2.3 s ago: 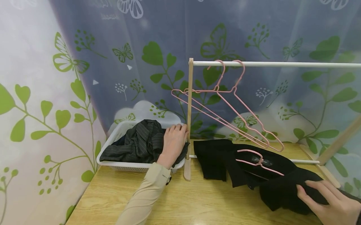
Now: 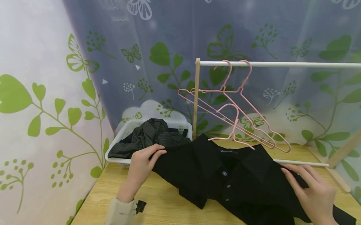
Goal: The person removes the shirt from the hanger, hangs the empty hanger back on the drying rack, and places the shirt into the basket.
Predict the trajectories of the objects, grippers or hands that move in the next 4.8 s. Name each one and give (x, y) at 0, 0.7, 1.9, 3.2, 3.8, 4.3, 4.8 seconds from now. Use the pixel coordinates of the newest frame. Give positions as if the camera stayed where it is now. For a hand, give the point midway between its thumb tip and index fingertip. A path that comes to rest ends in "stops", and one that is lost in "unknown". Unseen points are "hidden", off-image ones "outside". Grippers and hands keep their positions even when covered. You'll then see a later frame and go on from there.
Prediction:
black button-up shirt: (234, 181) (227, 181) (217, 183) (217, 183) (217, 184) (217, 181) (216, 178)
pink wire hanger: (231, 151) (221, 153) (195, 155) (196, 153) (191, 152) (188, 149) (186, 147)
left hand: (167, 150) (160, 155) (177, 145) (176, 146) (173, 144) (169, 141) (167, 139)
right hand: (279, 166) (269, 163) (245, 164) (249, 159) (256, 155) (252, 153) (248, 149)

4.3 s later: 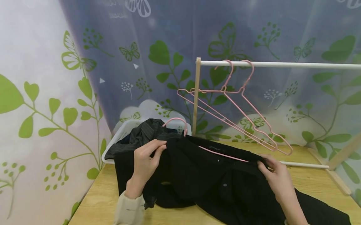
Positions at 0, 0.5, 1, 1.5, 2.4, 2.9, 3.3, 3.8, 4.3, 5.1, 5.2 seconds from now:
black button-up shirt: (217, 184) (216, 181) (214, 179) (215, 180) (214, 181) (213, 181) (212, 180) (214, 177) (210, 180) stops
pink wire hanger: (187, 151) (186, 149) (181, 146) (179, 148) (186, 152) (183, 150) (176, 146) (174, 142) (179, 146) (171, 144) (169, 143)
left hand: (168, 143) (166, 141) (162, 140) (160, 140) (167, 145) (167, 140) (162, 138) (161, 137) (164, 138) (155, 136) (154, 136)
right hand: (252, 155) (249, 150) (248, 153) (250, 153) (253, 150) (253, 151) (250, 151) (251, 143) (251, 156) (251, 157) unknown

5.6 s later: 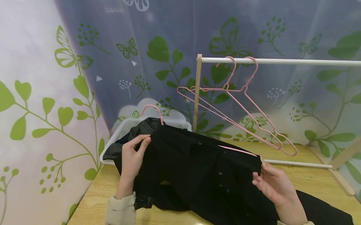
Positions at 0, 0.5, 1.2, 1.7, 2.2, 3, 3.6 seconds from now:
black button-up shirt: (209, 180) (209, 176) (205, 185) (206, 187) (203, 185) (197, 187) (199, 191)
pink wire hanger: (168, 141) (172, 139) (180, 150) (183, 154) (181, 148) (188, 156) (197, 162)
left hand: (153, 136) (160, 137) (162, 139) (165, 143) (160, 138) (167, 142) (177, 146)
right hand: (258, 158) (260, 154) (232, 161) (231, 163) (223, 165) (230, 160) (231, 162)

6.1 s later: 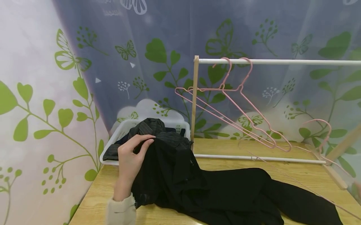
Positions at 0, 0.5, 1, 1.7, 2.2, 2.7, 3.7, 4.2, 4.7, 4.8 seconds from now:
black button-up shirt: (206, 191) (207, 192) (208, 195) (211, 195) (212, 195) (222, 197) (211, 196) (210, 196) (210, 199) (210, 200)
pink wire hanger: hidden hidden (298, 102) (284, 110) stops
left hand: (155, 138) (161, 141) (170, 148) (171, 152) (171, 151) (190, 179) (188, 190) (203, 195) (199, 197) (199, 196)

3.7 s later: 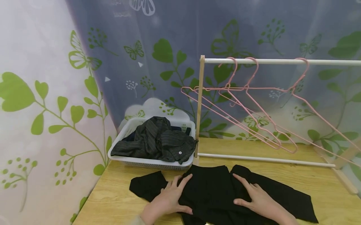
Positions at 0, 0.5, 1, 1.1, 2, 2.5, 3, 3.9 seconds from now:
black button-up shirt: (214, 195) (214, 194) (214, 198) (214, 198) (219, 178) (187, 134) (155, 118) hidden
left hand: (192, 187) (207, 193) (203, 195) (202, 194) (201, 167) (169, 128) (152, 114) unknown
right hand: (230, 183) (210, 193) (209, 198) (208, 196) (209, 169) (179, 127) (161, 114) unknown

